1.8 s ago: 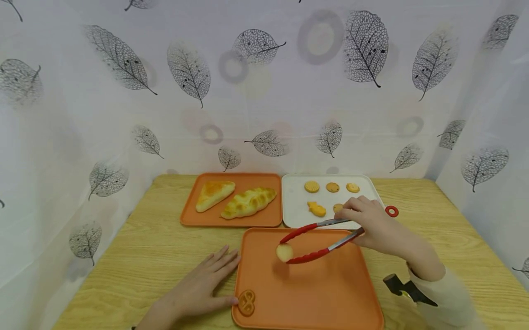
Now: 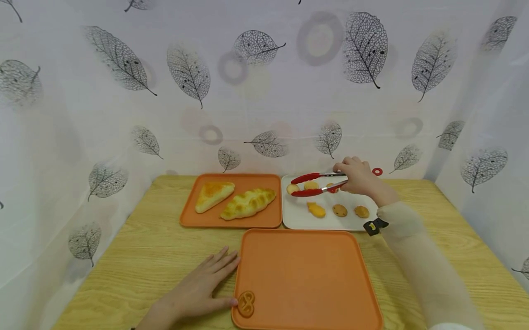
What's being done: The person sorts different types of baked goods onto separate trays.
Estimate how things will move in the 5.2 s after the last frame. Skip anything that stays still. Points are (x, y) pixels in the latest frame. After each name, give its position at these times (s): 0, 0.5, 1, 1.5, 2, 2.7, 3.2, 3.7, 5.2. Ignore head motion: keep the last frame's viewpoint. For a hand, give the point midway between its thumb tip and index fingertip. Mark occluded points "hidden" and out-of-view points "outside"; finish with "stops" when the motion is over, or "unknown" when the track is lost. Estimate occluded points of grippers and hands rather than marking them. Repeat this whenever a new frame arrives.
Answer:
red-tipped metal tongs: (331, 182) (327, 180) (326, 181) (327, 184) (323, 204) (306, 249) (291, 264) (286, 267) (332, 223)
brown pretzel-shaped cookie: (246, 303) (246, 303) (246, 303) (246, 303) (246, 303) (246, 303) (246, 303) (246, 303) (285, 236)
right hand: (338, 181) (332, 180) (330, 182) (332, 185) (329, 203) (314, 243) (298, 258) (294, 260) (337, 222)

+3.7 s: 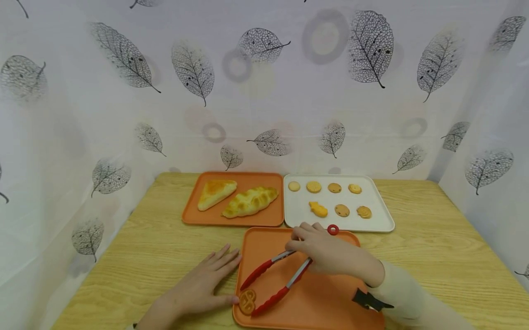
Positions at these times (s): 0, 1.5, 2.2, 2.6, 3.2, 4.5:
red-tipped metal tongs: (288, 266) (334, 223) (333, 202) (333, 200) (336, 200) (430, 251)
brown pretzel-shaped cookie: (247, 302) (287, 235) (294, 209) stops
right hand: (297, 259) (340, 222) (341, 203) (341, 201) (345, 200) (435, 259)

